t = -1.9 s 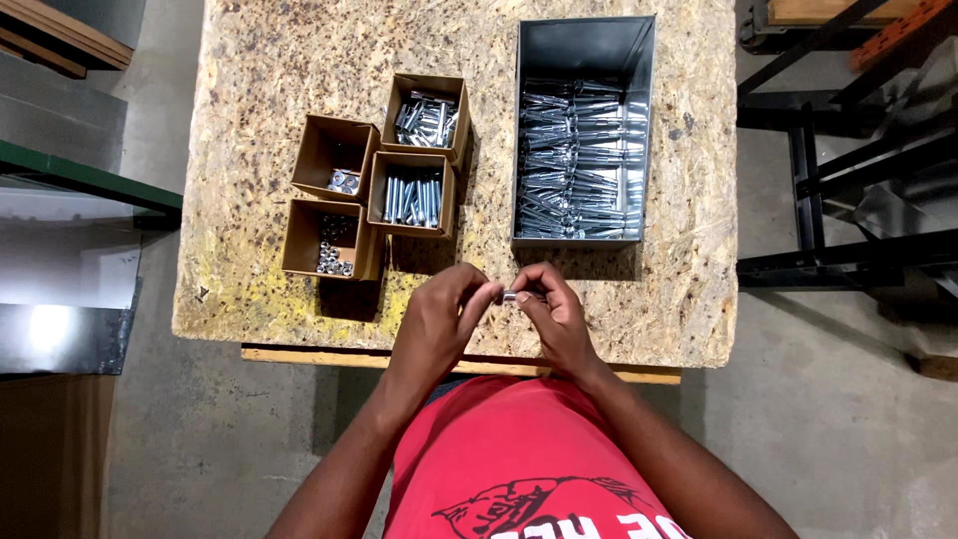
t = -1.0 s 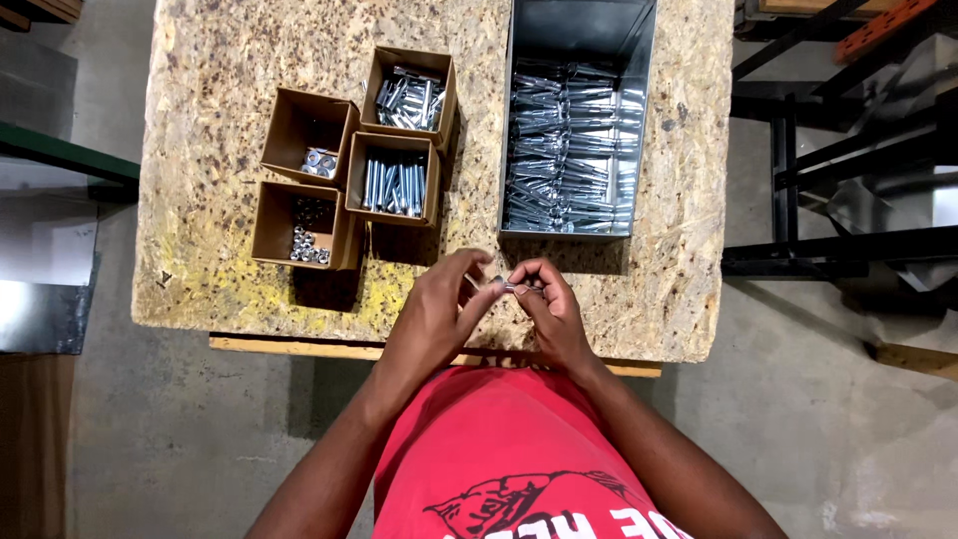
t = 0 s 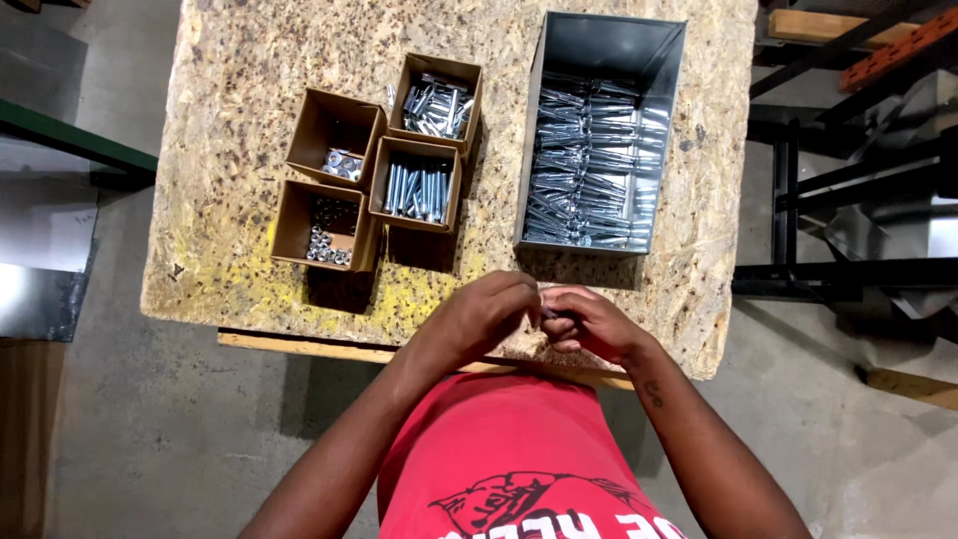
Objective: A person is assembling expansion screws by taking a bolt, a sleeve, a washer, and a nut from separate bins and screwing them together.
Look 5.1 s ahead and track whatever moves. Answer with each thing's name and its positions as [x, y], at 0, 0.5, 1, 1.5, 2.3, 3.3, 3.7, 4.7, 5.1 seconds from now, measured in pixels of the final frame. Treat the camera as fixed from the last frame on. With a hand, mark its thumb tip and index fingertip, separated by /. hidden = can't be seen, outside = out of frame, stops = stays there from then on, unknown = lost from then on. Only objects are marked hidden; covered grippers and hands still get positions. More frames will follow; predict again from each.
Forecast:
assembled silver expansion screw: [548, 311] [610, 185] hidden hidden hidden hidden hidden hidden hidden
silver threaded bolt: hidden hidden hidden hidden [490, 268] [428, 229] [414, 229] [410, 270] [391, 268]
silver metal sleeve: hidden hidden hidden hidden hidden [395, 187] [407, 229] [410, 274] [390, 271]
left hand: [523, 307]/[532, 310] [428, 191]/[420, 182] [434, 195]/[426, 182] [442, 196]/[426, 173] [467, 111]/[457, 118] [398, 190]/[393, 157] [403, 237]/[409, 197] [387, 151]/[385, 148] [346, 238]/[354, 222]
right hand: [549, 307]/[521, 302] [605, 193]/[604, 180] [581, 199]/[572, 188] [475, 249]/[464, 232] [488, 264]/[477, 242] [435, 238]/[437, 225] [446, 226]/[428, 216] [414, 266]/[419, 257] [398, 260]/[400, 252]

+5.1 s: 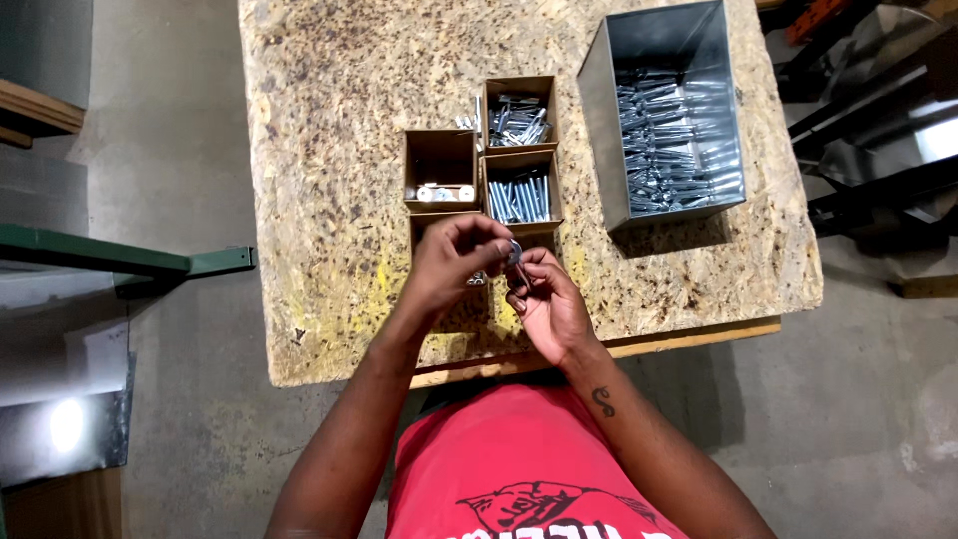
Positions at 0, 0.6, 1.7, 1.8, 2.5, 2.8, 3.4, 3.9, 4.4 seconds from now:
silver threaded bolt: [522, 275] [521, 288] [534, 284] [540, 280] [607, 259] [623, 254] [636, 257] [654, 257] [648, 205]
silver metal sleeve: [522, 279] [521, 291] [537, 287] [543, 283] [610, 260] [626, 255] [642, 257] [657, 258] hidden
flat silver washer: [512, 252] [517, 273] [525, 273] [533, 274] [599, 255] [615, 252] [625, 254] [634, 256] hidden
small silver hex nut: hidden hidden [523, 273] [532, 273] [622, 247] [612, 252] [621, 254] [630, 255] hidden
left hand: [507, 248]/[505, 233] [467, 236]/[468, 228] [527, 283]/[522, 264] [537, 281]/[533, 262] [630, 264]/[637, 238] [649, 259]/[653, 231] [651, 257]/[664, 245] [633, 254]/[634, 246] [562, 214]/[560, 198]
right hand: [529, 266]/[526, 259] [528, 279]/[526, 269] [538, 280]/[536, 270] [543, 277]/[544, 269] [613, 254]/[608, 246] [628, 251]/[623, 244] [641, 253]/[633, 243] [633, 268]/[630, 249] [654, 204]/[639, 204]

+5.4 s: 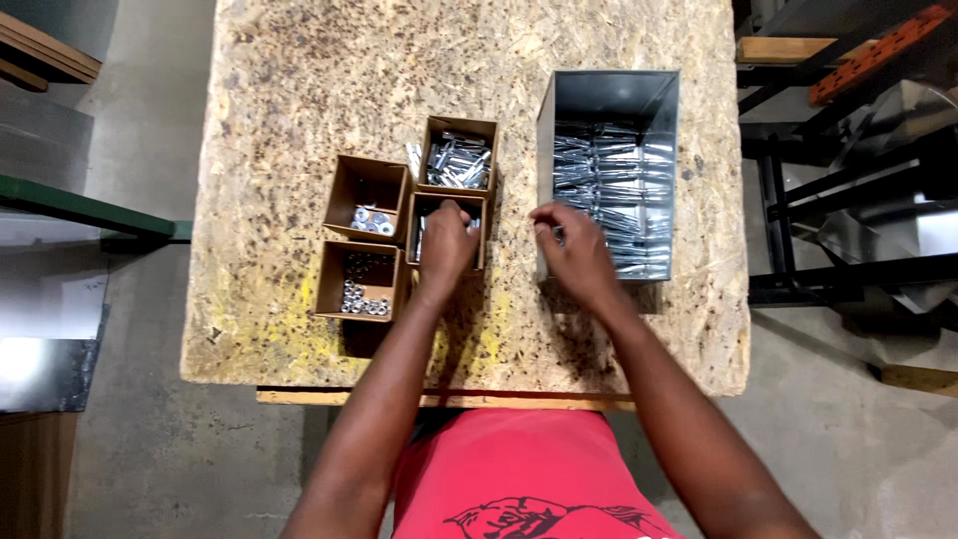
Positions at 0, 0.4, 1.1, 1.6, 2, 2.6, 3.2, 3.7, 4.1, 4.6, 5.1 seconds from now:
silver threaded bolt: hidden [457, 214] [499, 272] [470, 255] [428, 265] [429, 296] [453, 323] [441, 314] [445, 314] [420, 321] [424, 328]
silver metal sleeve: hidden hidden hidden [436, 196] [407, 255] [431, 299] [454, 328] [442, 319] [447, 318] [421, 325] [423, 331]
flat silver washer: hidden hidden hidden hidden hidden hidden hidden hidden [409, 288] [400, 309] [424, 314]
left hand: [477, 230]/[467, 225] [460, 230]/[458, 225] [486, 167]/[489, 161] [418, 178]/[426, 151] [392, 243]/[412, 241] [388, 227]/[410, 236] [414, 193]/[416, 194] [406, 191]/[409, 194] [403, 280]/[414, 272] [400, 301]/[404, 295] [388, 266]/[391, 262]
right hand: [539, 228]/[533, 219] [488, 247]/[487, 209] [506, 286]/[498, 268] [479, 269]/[474, 244] [432, 271]/[429, 245] [435, 282]/[434, 286] [462, 315]/[458, 313] [446, 313]/[451, 311] [448, 304]/[455, 300] [423, 312]/[428, 306] [431, 322]/[434, 311]

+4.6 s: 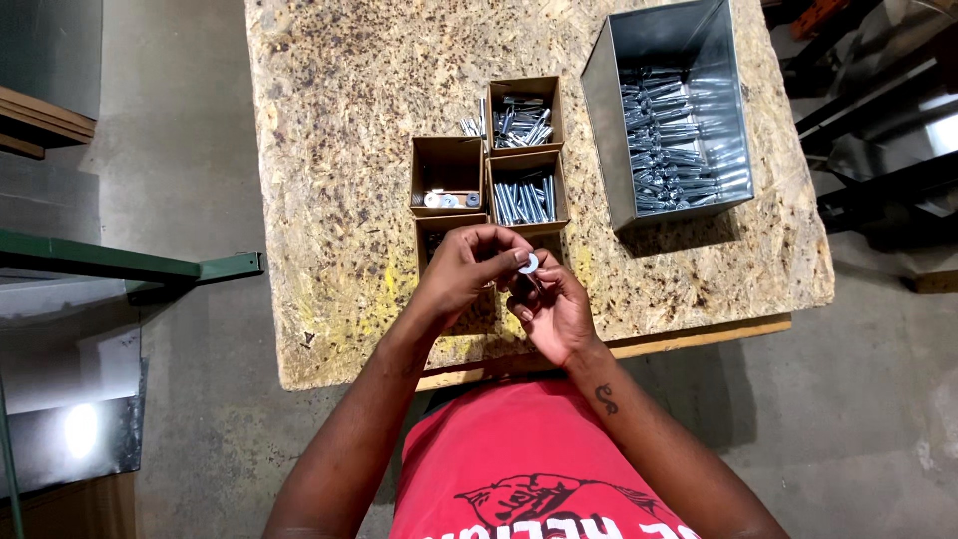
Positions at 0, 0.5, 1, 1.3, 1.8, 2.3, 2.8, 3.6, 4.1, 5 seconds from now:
silver threaded bolt: [533, 280] [538, 285] [552, 293] [556, 288] [625, 276] [708, 263] [741, 272] [689, 266] [689, 269] [684, 261]
silver metal sleeve: [534, 283] [538, 288] [552, 296] [555, 291] [627, 276] [709, 263] [741, 272] [689, 266] [689, 269] [683, 261]
flat silver washer: [528, 262] [535, 272] [551, 280] [554, 273] [618, 274] [697, 261] [726, 268] hidden hidden hidden
small silver hex nut: hidden hidden hidden hidden [639, 272] [726, 256] [723, 267] hidden hidden hidden
left hand: [529, 253]/[528, 249] [481, 237]/[481, 235] [462, 260]/[469, 260] [487, 262]/[485, 250] [639, 277]/[642, 253] [726, 259]/[720, 239] [727, 265]/[717, 257] [731, 262]/[751, 236] [737, 262]/[752, 248] [742, 272]/[753, 265]
right hand: [535, 270]/[536, 264] [546, 277]/[543, 268] [563, 287]/[559, 278] [566, 283]/[562, 272] [637, 270]/[633, 266] [727, 263]/[723, 258] [749, 282]/[753, 286] [702, 264]/[698, 257] [696, 263]/[691, 258] [699, 255]/[695, 252]

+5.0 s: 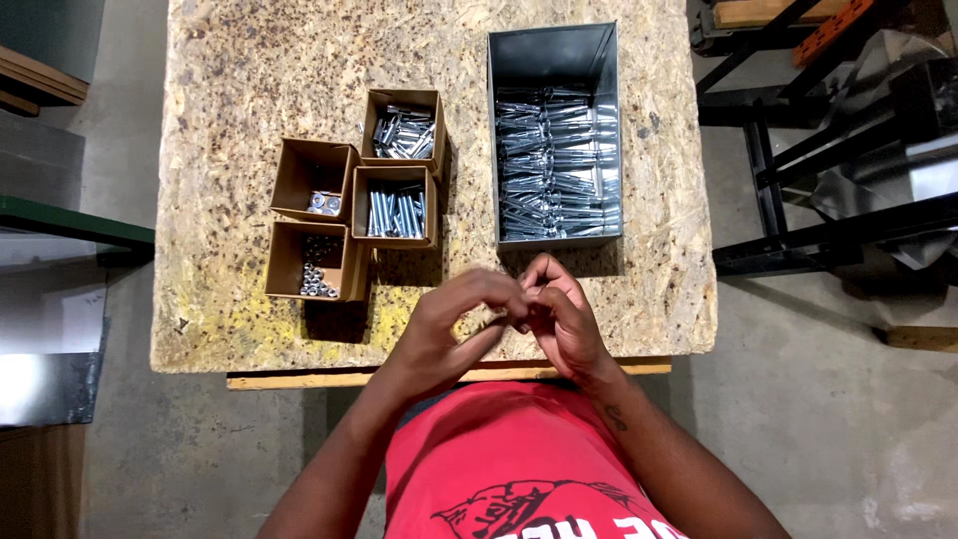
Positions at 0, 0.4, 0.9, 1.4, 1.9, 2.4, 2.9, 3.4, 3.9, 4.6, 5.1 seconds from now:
silver threaded bolt: [517, 295] [516, 291] [507, 279] [543, 205] hidden hidden hidden hidden hidden hidden hidden
silver threaded bolt: hidden hidden hidden hidden hidden [417, 185] [471, 224] [470, 211] [471, 193] [430, 274] [417, 315]
silver metal sleeve: hidden hidden hidden hidden hidden hidden hidden [388, 136] [431, 187] [430, 278] [418, 320]
left hand: [514, 319]/[523, 313] [497, 278]/[496, 271] [490, 275]/[495, 275] [409, 218]/[398, 195] [417, 218]/[416, 205] [421, 198]/[413, 190] [391, 131]/[386, 124] [406, 135]/[397, 129] [431, 201]/[425, 182] [367, 218]/[372, 208] [367, 180]/[366, 190]
right hand: [528, 291]/[530, 287] [523, 284]/[526, 279] [517, 274]/[515, 269] [554, 215]/[536, 203] [544, 180]/[540, 170] [464, 207]/[458, 184] [465, 233]/[454, 211] [480, 216]/[462, 195] [476, 199]/[469, 173] [413, 283]/[420, 283] [425, 299]/[411, 319]

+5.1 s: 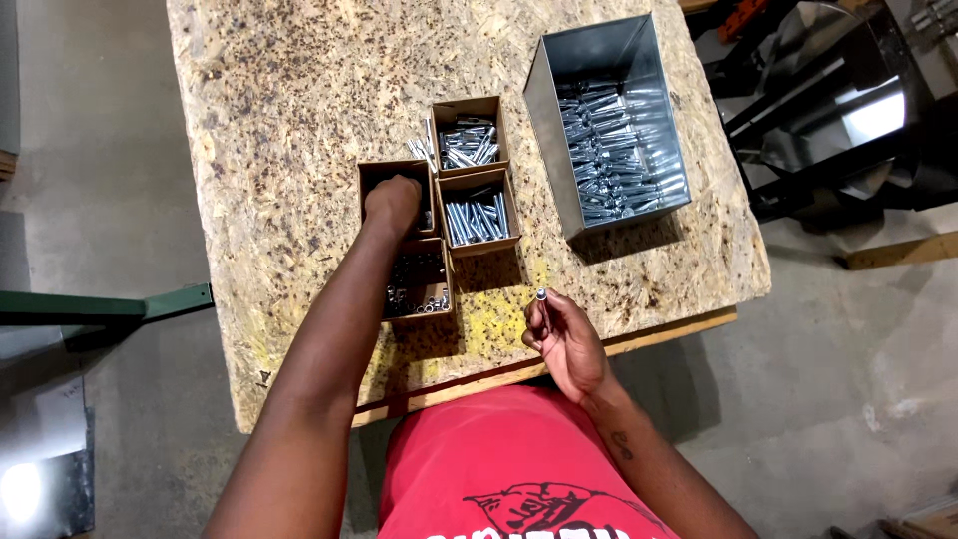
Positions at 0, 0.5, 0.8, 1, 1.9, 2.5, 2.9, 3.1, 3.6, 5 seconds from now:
silver threaded bolt: [543, 308] [522, 318] [512, 321] [506, 322] [508, 344] [511, 347] [509, 344] [507, 339] [498, 347] [555, 323]
silver metal sleeve: [545, 313] [522, 323] [514, 324] [507, 325] hidden hidden hidden hidden hidden [555, 323]
flat silver washer: hidden hidden hidden [495, 300] [506, 334] [510, 338] [507, 335] [501, 331] [492, 341] [538, 323]
small silver hex nut: hidden hidden hidden hidden hidden hidden [452, 273] [476, 318] [483, 348] [540, 324]
left hand: [401, 200]/[401, 210] [401, 201]/[402, 208] [438, 204]/[442, 198] [484, 290]/[489, 286] [437, 279]/[442, 273] [438, 268]/[437, 268] [449, 282]/[449, 273] [467, 327]/[472, 318] [478, 353]/[481, 344] [533, 315]/[537, 315]
right hand: [547, 292]/[538, 313] [526, 304]/[519, 316] [517, 310]/[512, 320] [511, 311]/[505, 318] [516, 335]/[508, 331] [517, 339]/[511, 338] [515, 335]/[508, 334] [513, 329]/[505, 330] [500, 331]/[496, 337] [549, 311]/[539, 317]

